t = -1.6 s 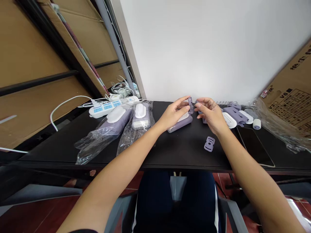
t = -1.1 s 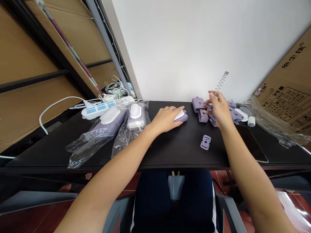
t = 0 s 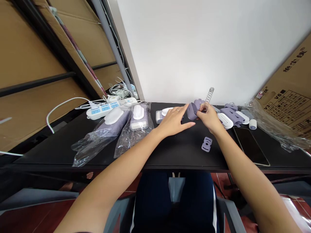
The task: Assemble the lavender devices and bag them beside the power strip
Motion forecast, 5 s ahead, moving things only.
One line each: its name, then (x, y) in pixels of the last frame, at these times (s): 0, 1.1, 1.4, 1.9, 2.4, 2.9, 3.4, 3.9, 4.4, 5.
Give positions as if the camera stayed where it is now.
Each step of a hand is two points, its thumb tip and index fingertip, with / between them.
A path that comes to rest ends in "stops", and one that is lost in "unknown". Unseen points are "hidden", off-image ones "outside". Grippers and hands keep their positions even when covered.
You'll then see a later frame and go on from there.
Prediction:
lavender device body with white brush: (164, 115) (164, 115) (164, 115) (164, 115) (164, 115) (164, 115) (164, 115) (164, 115) (173, 115) (173, 116)
metal spring with lavender plate: (208, 98) (189, 126) (190, 125) (192, 130) (193, 131) (193, 130) (193, 128) (177, 134) (183, 123) (193, 113)
lavender end sleeve: (192, 111) (178, 104) (180, 107) (183, 110) (186, 112) (181, 108) (182, 105) (187, 116) (198, 109) (210, 105)
left hand: (193, 123)/(189, 104) (175, 100)/(178, 93) (178, 103)/(182, 96) (182, 107)/(186, 101) (184, 110)/(190, 104) (179, 107)/(186, 101) (181, 105)/(184, 96) (185, 109)/(182, 92) (179, 114)/(179, 102) (175, 125)/(177, 106)
right hand: (197, 113)/(201, 110) (182, 116)/(183, 128) (182, 115)/(184, 127) (183, 115)/(185, 124) (185, 115)/(185, 124) (185, 115)/(185, 123) (185, 113)/(184, 122) (194, 105)/(192, 99) (198, 104)/(196, 106) (214, 100)/(212, 103)

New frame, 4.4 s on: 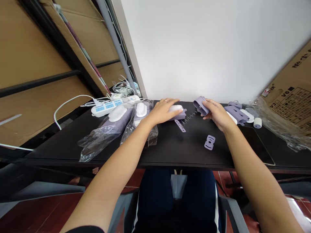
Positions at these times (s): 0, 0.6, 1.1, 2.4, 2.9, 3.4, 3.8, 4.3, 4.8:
lavender device body with white brush: (175, 113) (176, 114) (179, 109) (183, 112) (183, 111) (183, 111) (185, 112) (187, 111) (188, 112)
metal spring with lavender plate: (186, 121) (196, 111) (198, 103) (203, 105) (203, 104) (198, 107) (195, 109) hidden hidden
lavender end sleeve: (202, 106) (214, 103) (218, 101) (225, 95) (221, 95) (209, 101) (200, 105) stops
left hand: (182, 111)/(181, 100) (177, 123)/(179, 104) (181, 119)/(182, 99) (182, 121)/(189, 101) (183, 120)/(188, 98) (182, 120)/(189, 99) (183, 120)/(190, 101) stops
right hand: (202, 102)/(199, 103) (218, 98)/(215, 101) (222, 95)/(218, 99) (229, 90)/(225, 91) (224, 94)/(224, 88) unknown

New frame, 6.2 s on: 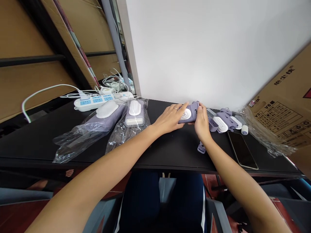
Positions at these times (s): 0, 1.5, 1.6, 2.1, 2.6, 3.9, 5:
lavender device body with white brush: (185, 115) (180, 116) (180, 116) (182, 120) stops
lavender end sleeve: (195, 111) (189, 117) (190, 116) (191, 124) stops
clear plastic bag: hidden (260, 133) (257, 121) (206, 85) (193, 107) (181, 93) (170, 99)
left hand: (182, 123)/(188, 104) (175, 123)/(184, 108) (175, 123)/(184, 108) (175, 127)/(186, 117) (185, 120)/(186, 108) (182, 104)/(178, 108) (165, 98)/(165, 94)
right hand: (199, 106)/(197, 102) (242, 119)/(244, 120) (247, 116)/(251, 114) (207, 98)/(213, 92) (204, 100)/(201, 103) (186, 113)/(187, 101) (190, 112)/(191, 102)

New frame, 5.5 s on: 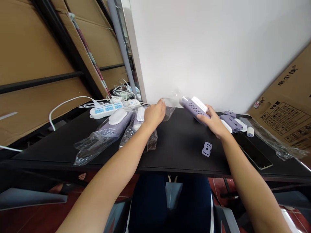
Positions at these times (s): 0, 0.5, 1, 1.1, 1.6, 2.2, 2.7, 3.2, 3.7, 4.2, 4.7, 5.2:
lavender device body with white brush: (195, 108) (191, 117) (185, 122) (183, 124) (186, 116) (184, 119) (185, 117) (188, 117) (187, 117) (182, 98) (184, 113) (187, 113)
lavender end sleeve: (206, 116) (205, 122) (198, 125) (196, 127) (195, 122) (190, 126) (193, 122) (197, 120) (197, 120) (187, 94) (187, 113) (189, 112)
clear plastic bag: (169, 105) (174, 112) (168, 108) (169, 108) (169, 102) (167, 109) (168, 109) (170, 110) (168, 113) (180, 101) (183, 112) (187, 112)
left hand: (164, 104)/(163, 101) (170, 108)/(171, 109) (175, 109)/(172, 114) (175, 109)/(173, 113) (173, 113)/(174, 103) (177, 115)/(180, 107) (184, 120)/(190, 111) (176, 122)/(183, 107) (183, 122)/(186, 110) (184, 110)/(173, 90) (187, 120)/(186, 106) (189, 122)/(188, 106)
right hand: (197, 117)/(198, 106) (197, 127)/(194, 112) (190, 131)/(189, 115) (189, 132)/(187, 117) (186, 124)/(193, 111) (183, 129)/(187, 114) (185, 125)/(191, 109) (187, 123)/(195, 107) (188, 122)/(194, 106) (199, 113)/(202, 102) (194, 118)/(190, 114) (197, 117)/(191, 115)

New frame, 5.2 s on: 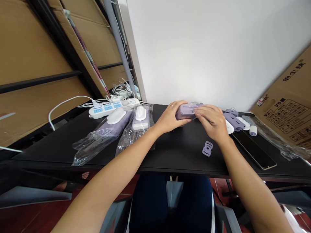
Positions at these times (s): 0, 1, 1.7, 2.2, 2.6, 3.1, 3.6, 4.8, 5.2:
lavender device body with white brush: (186, 111) (168, 109) (177, 121) (186, 122) (175, 122) (155, 114) stops
lavender end sleeve: (189, 110) (163, 96) (181, 111) hidden hidden hidden hidden hidden hidden
clear plastic bag: (186, 110) (163, 109) (176, 102) (190, 120) (175, 119) (155, 113) (158, 113) stops
lavender housing with keyhole slot: (201, 109) (201, 109) (201, 109) (201, 109) (201, 109) (201, 109) (202, 111) (190, 127) (187, 129)
white oval brush head: (229, 127) (229, 127) (229, 127) (229, 127) (229, 127) (229, 127) (229, 127) (226, 127) (219, 122)
left hand: (189, 120)/(188, 104) (154, 86)/(156, 93) (179, 96)/(178, 97) (192, 116)/(191, 116) (176, 116)/(184, 112) (156, 112)/(162, 113) (177, 108)/(178, 105) (189, 128)/(191, 123) (191, 129)/(192, 123)
right hand: (197, 115)/(191, 114) (178, 126)/(176, 118) (174, 130)/(175, 116) unknown

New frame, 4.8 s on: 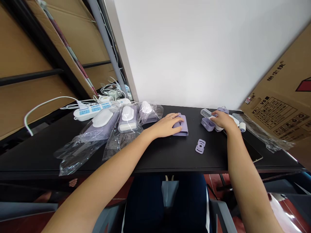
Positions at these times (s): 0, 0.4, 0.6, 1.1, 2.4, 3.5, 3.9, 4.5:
lavender housing with keyhole slot: (180, 126) (178, 128) (175, 126) (175, 122) (178, 113) (180, 117) (171, 109) (174, 108)
white oval brush head: (218, 124) (211, 121) (207, 122) (206, 124) (204, 123) (204, 123) hidden hidden
shallow lavender cap: (208, 124) (203, 124) (200, 125) (195, 125) stops
small white cylinder: hidden hidden hidden hidden hidden (196, 107) (192, 111) (189, 113)
left hand: (182, 127)/(184, 122) (184, 128)/(185, 122) (181, 125)/(183, 123) (176, 128)/(178, 111) (177, 123)/(177, 100) (178, 126)/(181, 105) (171, 100)/(166, 102) (170, 101)/(169, 105)
right hand: (211, 118)/(212, 115) (208, 114)/(207, 112) (206, 115)/(204, 114) (202, 118)/(202, 116) (216, 121)/(218, 121) (202, 101)/(200, 101) (195, 105)/(194, 103) (190, 107)/(192, 107)

